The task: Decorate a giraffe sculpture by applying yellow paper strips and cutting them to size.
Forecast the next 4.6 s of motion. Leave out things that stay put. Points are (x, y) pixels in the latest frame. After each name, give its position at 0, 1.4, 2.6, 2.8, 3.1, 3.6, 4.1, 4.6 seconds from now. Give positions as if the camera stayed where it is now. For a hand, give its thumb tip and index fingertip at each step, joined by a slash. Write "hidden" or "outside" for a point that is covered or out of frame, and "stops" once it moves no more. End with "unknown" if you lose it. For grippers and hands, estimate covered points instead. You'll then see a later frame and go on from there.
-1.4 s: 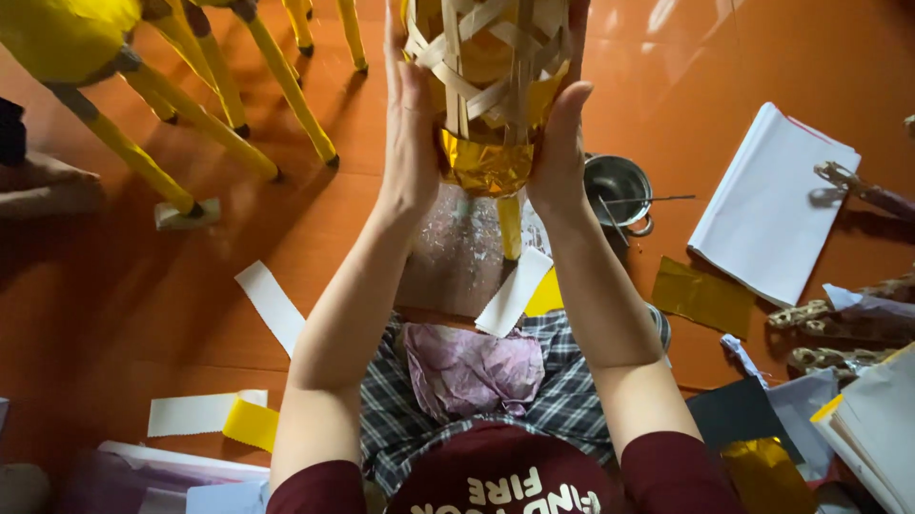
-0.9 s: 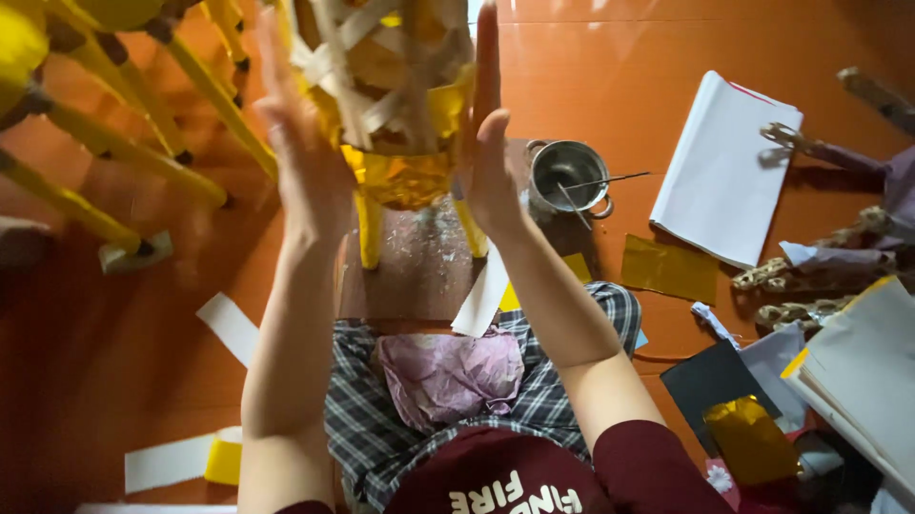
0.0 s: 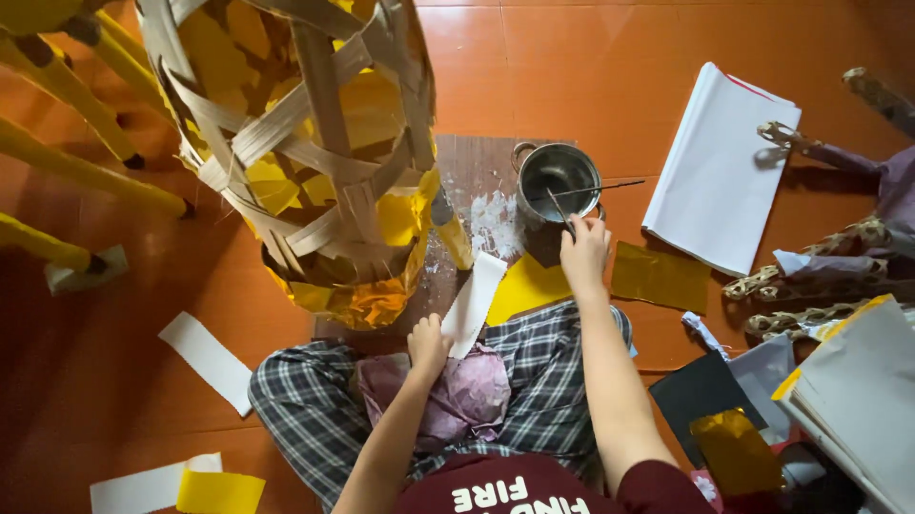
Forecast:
glue applicator stick: (559, 210) (546, 232) (419, 332) (440, 334) (462, 349) (392, 268) (386, 265) (440, 329)
yellow paper strip with white back: (470, 304) (434, 284) (402, 288) (397, 283) (402, 283) (412, 285) stops
left hand: (453, 338)/(438, 321) (415, 318)/(410, 316) (413, 315)/(414, 314) (405, 308)/(410, 307) (407, 306)/(408, 305) (417, 310)/(420, 310) stops
right hand: (562, 235)/(567, 216) (565, 255)/(552, 246) (463, 364)/(454, 347) (487, 364)/(478, 352) (492, 371)/(487, 363) (433, 292)/(420, 280) (431, 294)/(415, 278) (471, 346)/(460, 332)

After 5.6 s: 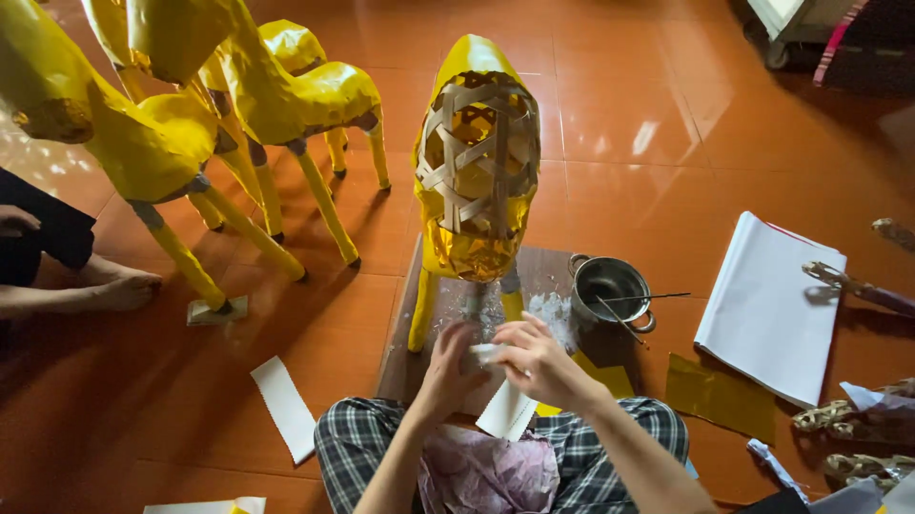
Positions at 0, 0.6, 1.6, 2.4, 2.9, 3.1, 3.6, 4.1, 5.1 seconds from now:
glue applicator stick: (620, 320) (620, 320) (620, 320) (620, 320) (620, 320) (620, 320) (620, 320) (642, 288) (597, 332)
yellow paper strip with white back: (486, 353) (527, 93) (492, 71) (493, 76) (492, 80) (463, 102) (398, 153) (341, 196) hidden
yellow paper strip with white back: (508, 408) (508, 408) (508, 408) (508, 408) (508, 408) (508, 408) (524, 394) (523, 392) (453, 401)
left hand: (486, 377)/(476, 334) (373, 124)/(363, 110) (416, 109)/(423, 84) (440, 141)/(452, 104) (413, 182)/(433, 149) (374, 242)/(406, 204) (491, 417)/(480, 408) (486, 422)/(484, 413) (453, 411)/(446, 411)
right hand: (505, 363)/(500, 365) (693, 113)/(699, 117) (577, 111)/(588, 102) (549, 170)/(553, 125) (547, 203)/(570, 176) (593, 233)/(575, 206) (550, 381)/(549, 377) (645, 319)/(644, 319) (621, 396)/(612, 381)

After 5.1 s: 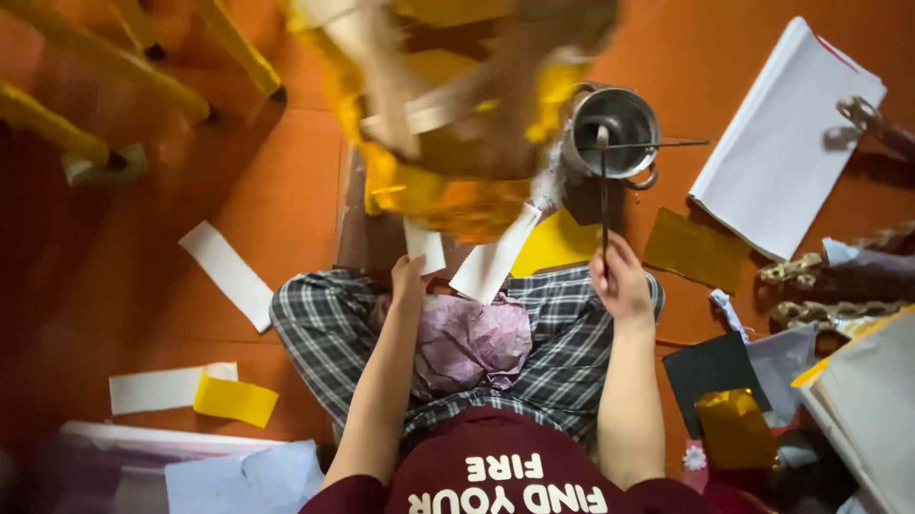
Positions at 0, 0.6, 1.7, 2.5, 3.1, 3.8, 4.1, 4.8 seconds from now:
glue applicator stick: (603, 188) (420, 205) (481, 296) hidden hidden hidden (648, 186) (648, 186)
yellow paper strip with white back: (423, 240) (419, 227) (422, 222) (439, 242) (441, 251) (459, 216) (483, 212) outside
left hand: (424, 251)/(416, 249) (426, 260)/(420, 257) (424, 248)/(425, 247) (439, 254)/(435, 256) (434, 245)/(440, 243) (435, 212)/(458, 224) (457, 229)/(455, 207) unknown
right hand: (607, 247)/(600, 232) (452, 238)/(436, 223) (509, 324)/(498, 309) (477, 248)/(464, 229) (463, 249)/(459, 232) (579, 187)/(578, 159) (496, 221)/(496, 221) outside

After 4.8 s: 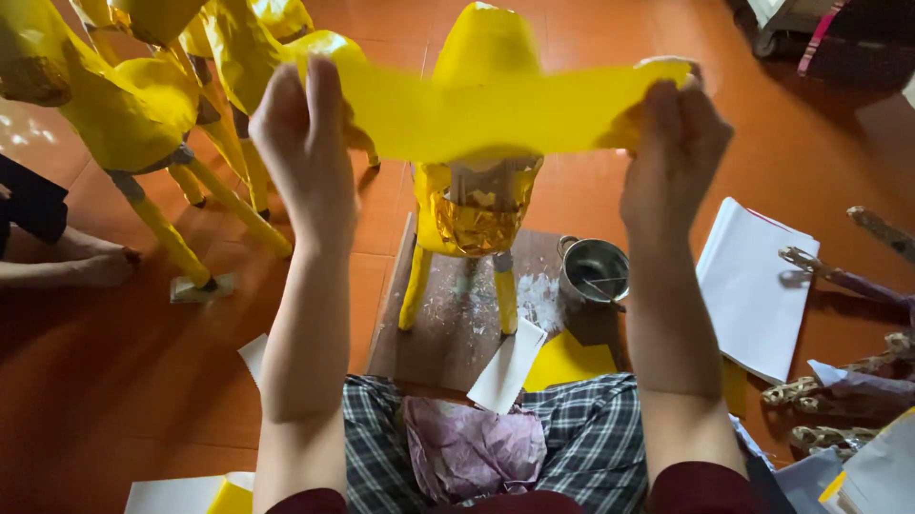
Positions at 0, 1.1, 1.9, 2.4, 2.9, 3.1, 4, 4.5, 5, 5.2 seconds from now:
glue applicator stick: (603, 293) (603, 293) (603, 293) (603, 293) (603, 293) (603, 274) (586, 292) (464, 367) (432, 359) (451, 390)
yellow paper strip with white back: (493, 113) (482, 107) (484, 117) (472, 169) stops
yellow paper strip with white back: (508, 366) (508, 366) (508, 366) (508, 366) (509, 370) (510, 368) (484, 370) (444, 356) (437, 360) (440, 353)
left hand: (322, 71)/(347, 84) (409, 63)/(427, 94) (392, 119)/(419, 85) (373, 195)/(402, 186) (479, 397)/(461, 386) (491, 409)/(466, 386) (449, 390)/(447, 396) (446, 384)/(438, 391) (440, 394)/(438, 395) (436, 386)/(437, 391)
right hand: (655, 89)/(642, 124) (558, 92)/(537, 98) (563, 140)/(528, 82) (556, 183)/(556, 169) (530, 342)/(528, 341) (600, 306)/(602, 302) (601, 345)/(591, 336) (514, 413)/(509, 402) (475, 404)/(463, 388) (496, 443)/(488, 433)

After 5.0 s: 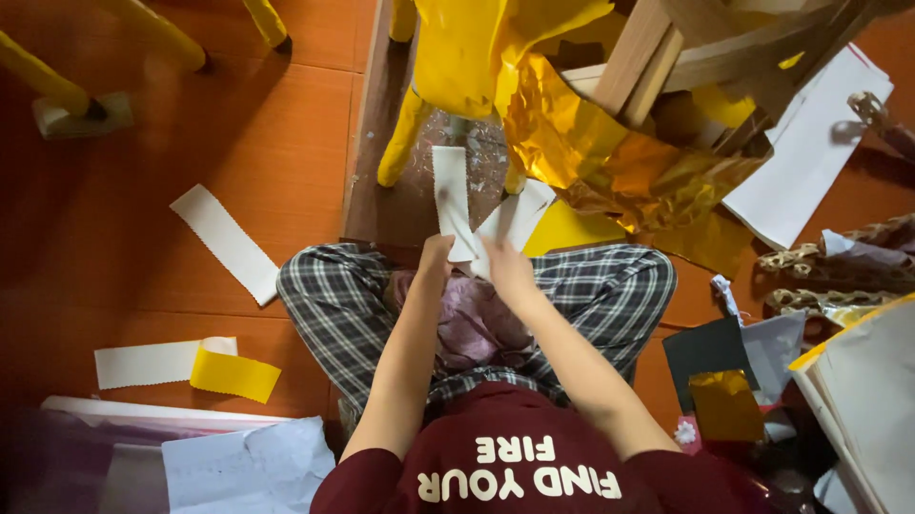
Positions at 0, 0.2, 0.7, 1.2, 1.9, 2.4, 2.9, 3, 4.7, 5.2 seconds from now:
glue applicator stick: (466, 224) (487, 262) (516, 262) hidden hidden (677, 161) stops
yellow paper strip with white back: (453, 201) (459, 196) (464, 206) (462, 234) (473, 225) (508, 210) (559, 194) (602, 193) outside outside
left hand: (454, 235)/(449, 233) (451, 229)/(449, 231) (456, 226)/(453, 227) (458, 225)/(450, 232) (465, 215)/(472, 215) (478, 202)/(492, 212) (452, 221)/(461, 211) (454, 193)/(463, 183) outside outside
right hand: (498, 256)/(485, 238) (521, 297)/(511, 286) (544, 300)/(532, 286) (500, 211)/(489, 195) (575, 232)/(574, 208) (532, 221)/(532, 213) (771, 205)/(754, 192) outside/(864, 111) outside outside

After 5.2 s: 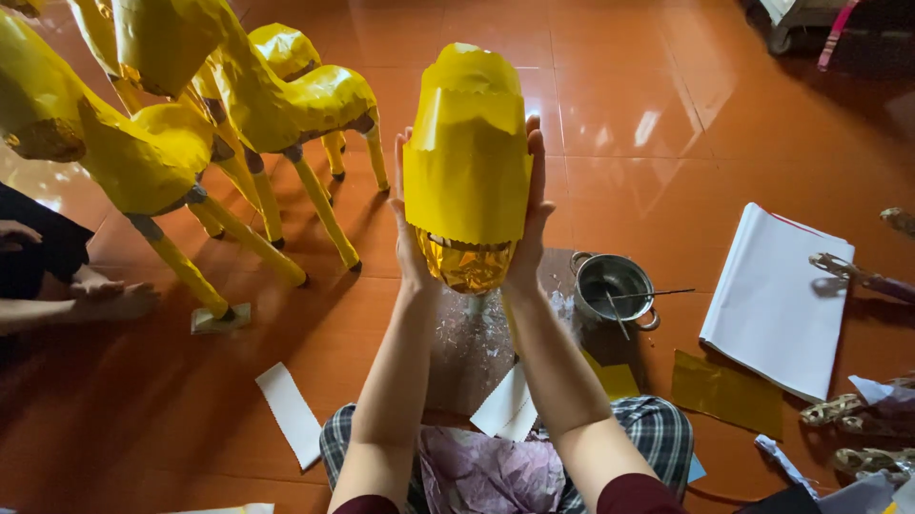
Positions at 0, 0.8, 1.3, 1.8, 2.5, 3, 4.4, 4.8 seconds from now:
glue applicator stick: (616, 314) (616, 314) (606, 298) (586, 300) (499, 394) (454, 341) hidden (496, 354)
yellow paper strip with white back: (466, 190) (455, 224) stops
yellow paper strip with white back: (508, 404) (508, 404) (514, 390) (512, 394) (463, 363) (459, 366) (462, 371) (464, 381)
left hand: (385, 165)/(407, 134) (401, 344)/(408, 336) (493, 432)/(473, 407) (480, 419)/(485, 418) (464, 393)/(460, 395) (464, 401)/(460, 402) stops
right hand: (562, 207)/(545, 141) (515, 393)/(506, 381) (612, 334)/(612, 320) (601, 356)/(604, 340) (542, 431)/(535, 424) (498, 395)/(485, 368) (484, 365)/(487, 368) (500, 386)/(494, 372)

